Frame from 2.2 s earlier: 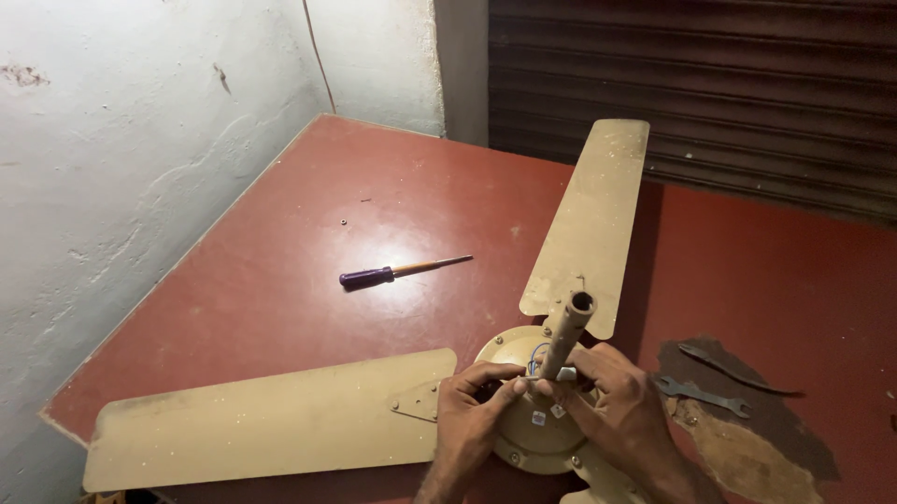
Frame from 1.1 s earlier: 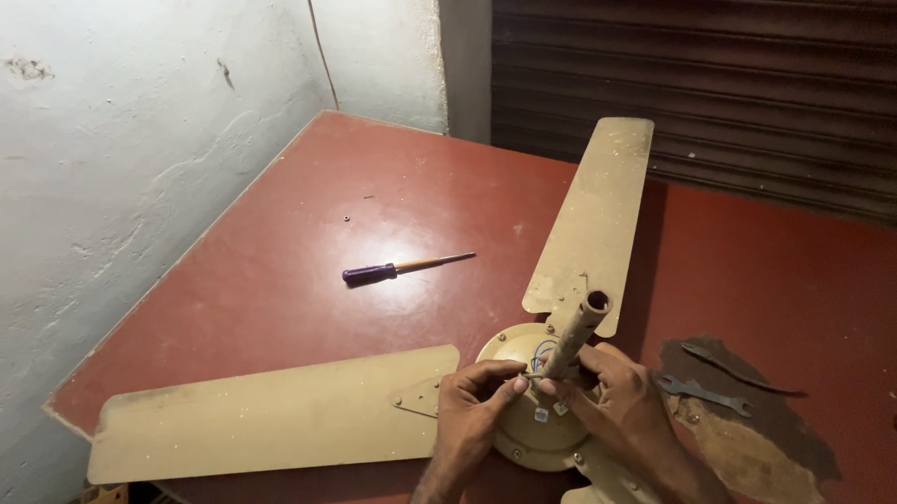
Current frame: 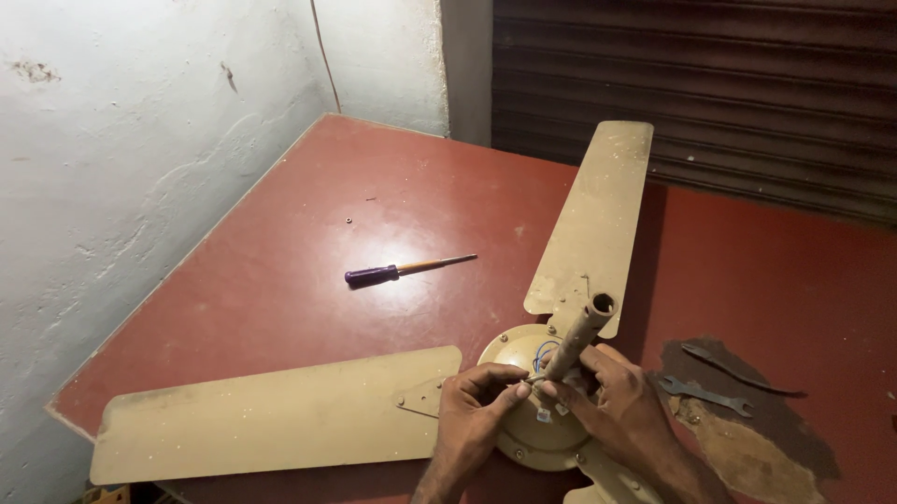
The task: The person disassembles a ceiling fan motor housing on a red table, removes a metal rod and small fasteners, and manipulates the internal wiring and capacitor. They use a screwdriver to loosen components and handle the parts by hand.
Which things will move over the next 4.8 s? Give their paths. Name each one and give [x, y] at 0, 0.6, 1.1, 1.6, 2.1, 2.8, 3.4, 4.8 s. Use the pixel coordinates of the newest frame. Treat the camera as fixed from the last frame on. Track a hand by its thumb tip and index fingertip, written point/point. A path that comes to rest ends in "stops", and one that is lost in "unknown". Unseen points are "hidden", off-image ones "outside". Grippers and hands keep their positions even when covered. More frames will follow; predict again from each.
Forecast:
small metal bolt: [534, 379] [534, 381] [534, 382] [527, 375] [527, 375] [499, 368] [461, 360] [392, 312]
left hand: [527, 389]/[526, 378] [527, 392]/[526, 381] [526, 391]/[525, 382] [515, 388]/[515, 379] [516, 387]/[514, 377] [489, 380]/[490, 368] [448, 371]/[453, 360] [391, 323]/[399, 312]
right hand: [539, 384]/[559, 367] [541, 385]/[559, 368] [543, 389]/[555, 370] [542, 387]/[552, 367] [543, 387]/[557, 374] [539, 402]/[555, 396] [468, 377]/[482, 348] [406, 335]/[417, 327]

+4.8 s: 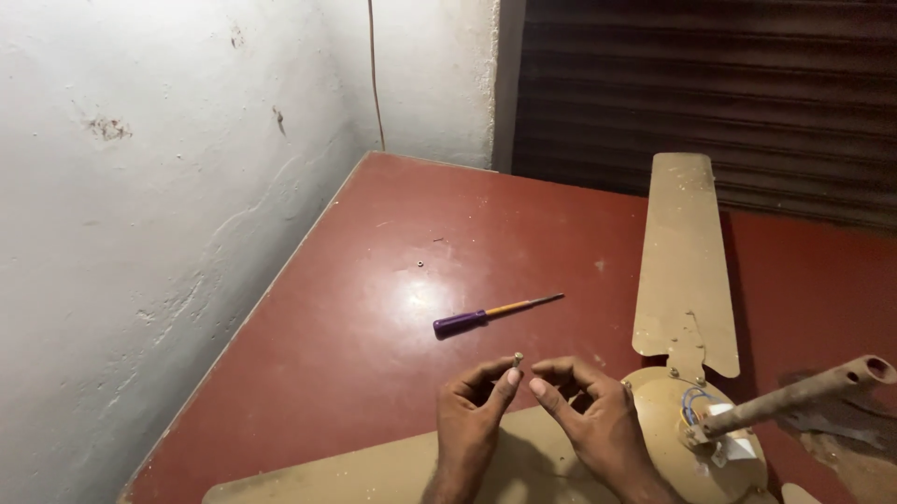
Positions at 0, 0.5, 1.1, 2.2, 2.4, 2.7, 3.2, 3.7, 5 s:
tan metal downrod pipe: [792, 398] [792, 398] [792, 398] [792, 398] [792, 398] [792, 398] [792, 398] [792, 398] [758, 394]
small metal bolt: [516, 361] [489, 335] [447, 279] [428, 261] stops
left hand: [516, 373]/[517, 360] [482, 341]/[477, 326] [436, 283]/[436, 275] [420, 267]/[417, 266] [421, 267]/[418, 267] [420, 269]/[412, 256] [455, 286]/[445, 268] [540, 331]/[531, 306] [706, 456]/[684, 414]
right hand: [534, 386]/[537, 374] [498, 346]/[496, 332] [459, 285]/[456, 275] [436, 263]/[439, 256] [437, 266]/[441, 260] [438, 267]/[444, 256] [479, 275]/[484, 263] [538, 327]/[549, 309] [708, 449]/[718, 418]

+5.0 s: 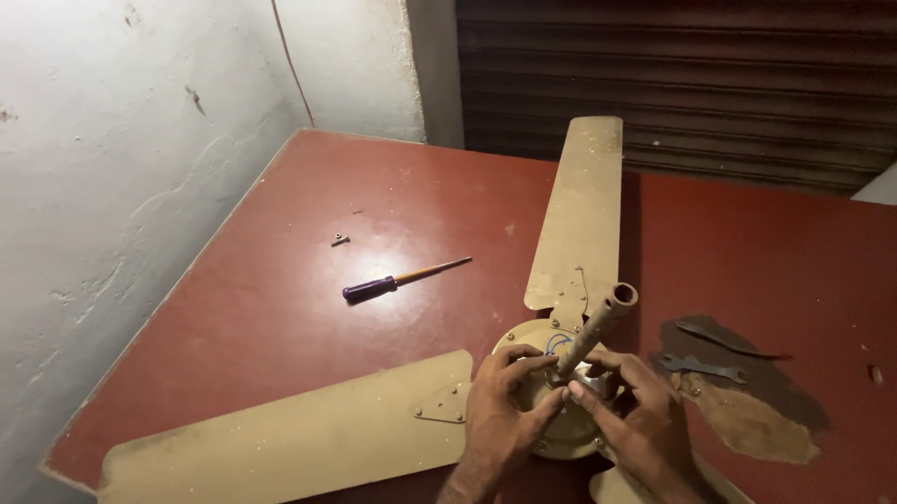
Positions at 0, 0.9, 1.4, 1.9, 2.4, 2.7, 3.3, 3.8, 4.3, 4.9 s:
tan metal downrod pipe: [591, 332] [596, 321] [598, 316] [594, 316] [627, 298] [693, 281] [635, 345] [531, 355] [475, 343] [468, 336]
left hand: [566, 394]/[553, 359] [550, 446]/[526, 394] [549, 456]/[523, 400] [548, 454]/[521, 399] [548, 451]/[522, 398] [548, 451]/[521, 396] [553, 412]/[550, 391] [450, 383]/[463, 368] [400, 369]/[417, 352] [395, 357]/[411, 344]
right hand: [576, 390]/[590, 363] [578, 368]/[584, 345] [589, 354]/[589, 333] [588, 343]/[593, 323] [609, 329]/[617, 322] [659, 311]/[651, 314] [629, 360]/[616, 362] [556, 361]/[540, 350] [564, 333]/[546, 329] [562, 338]/[559, 320]

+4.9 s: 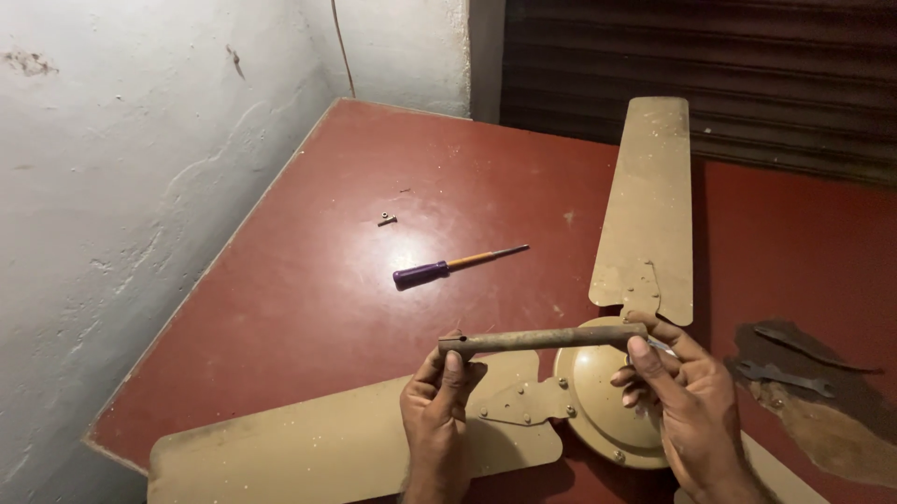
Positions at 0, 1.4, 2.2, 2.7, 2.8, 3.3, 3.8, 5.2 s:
tan metal downrod pipe: [542, 339] [513, 391] [500, 371] [481, 369] [477, 369] [480, 399] [471, 390] [477, 431]
left hand: [455, 356]/[469, 342] [514, 399]/[523, 378] [382, 361]/[458, 353] [412, 358]/[431, 330] [421, 359]/[432, 331] [442, 354]/[456, 338] [455, 360]/[455, 331] [467, 478]/[460, 449]
right hand: [638, 342]/[629, 321] [542, 357]/[532, 388] [552, 358]/[523, 371] [540, 386]/[513, 396] [546, 386]/[514, 401] [516, 436]/[502, 462] [502, 457]/[489, 443] [530, 381]/[531, 354]

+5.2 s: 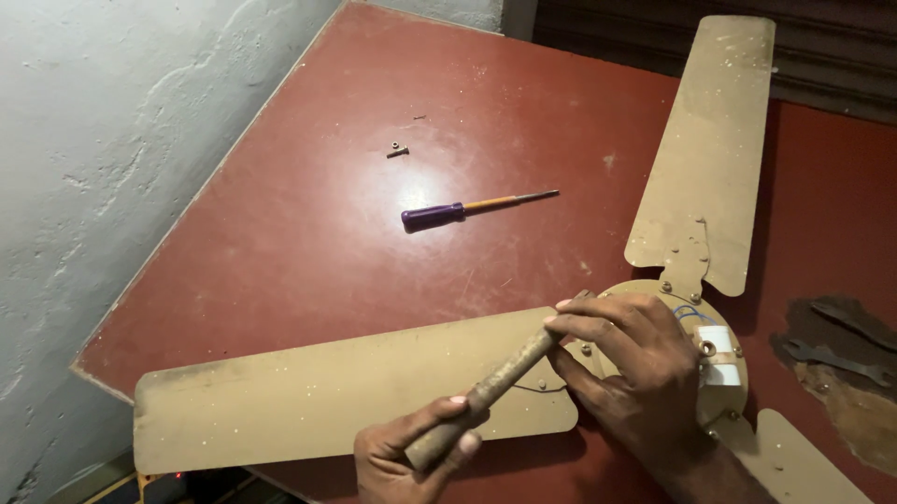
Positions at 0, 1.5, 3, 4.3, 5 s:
tan metal downrod pipe: [486, 392] [601, 317] [522, 301] [531, 293] [516, 296]
left hand: [470, 435]/[465, 407] [537, 352]/[529, 320] [531, 315]/[534, 284] [460, 299]/[482, 274] [457, 299]/[467, 265]
right hand: [551, 345]/[558, 317] [686, 311]/[673, 294] [645, 310]/[641, 276] [626, 316]/[616, 283] [604, 323]/[593, 294]

